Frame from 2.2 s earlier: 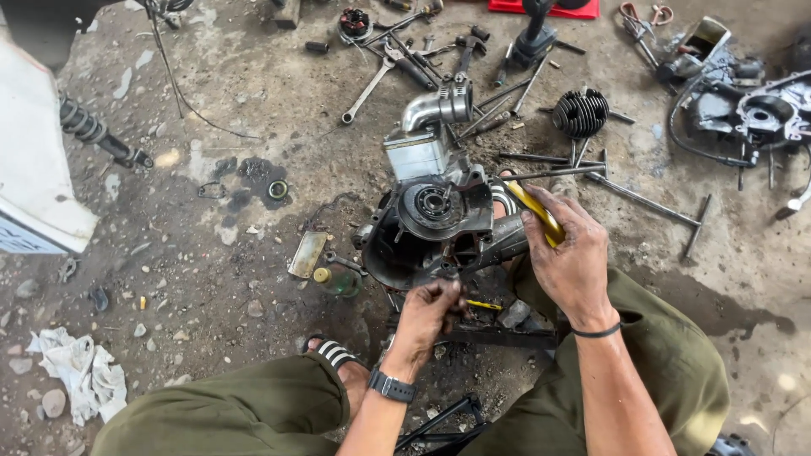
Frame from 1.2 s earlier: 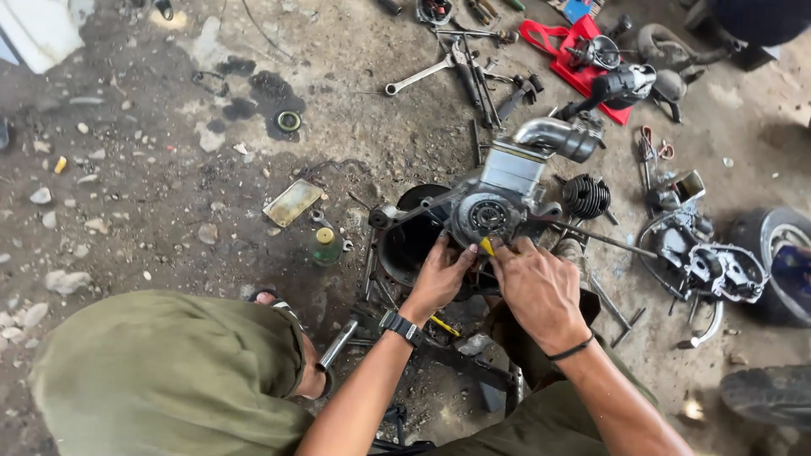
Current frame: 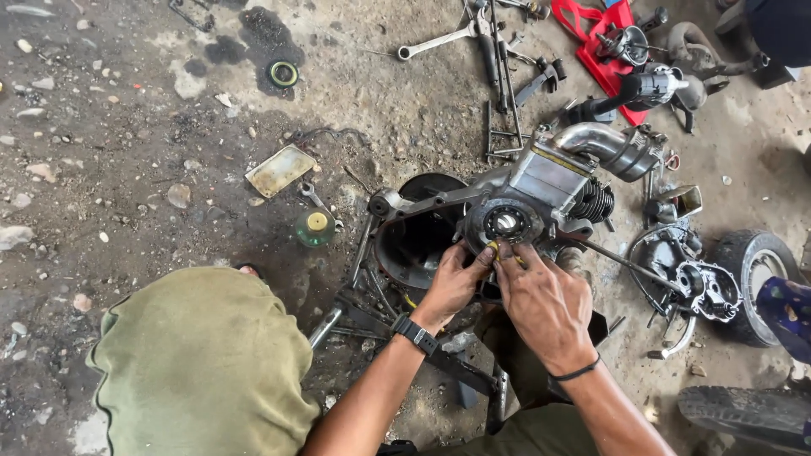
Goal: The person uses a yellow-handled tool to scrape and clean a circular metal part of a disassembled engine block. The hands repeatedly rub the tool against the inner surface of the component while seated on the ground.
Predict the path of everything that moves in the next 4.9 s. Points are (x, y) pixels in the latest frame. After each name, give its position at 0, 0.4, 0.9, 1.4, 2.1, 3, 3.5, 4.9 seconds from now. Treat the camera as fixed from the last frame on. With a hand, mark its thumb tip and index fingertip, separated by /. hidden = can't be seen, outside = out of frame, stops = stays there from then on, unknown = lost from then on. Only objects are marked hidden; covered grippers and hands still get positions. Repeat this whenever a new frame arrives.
right hand: (499, 265)/(499, 253) (499, 265)/(498, 252) (496, 260)/(497, 246) (493, 259)/(495, 248) (490, 256)/(493, 245) (488, 260)/(491, 247) (490, 255)/(494, 247) (483, 251)/(493, 249)

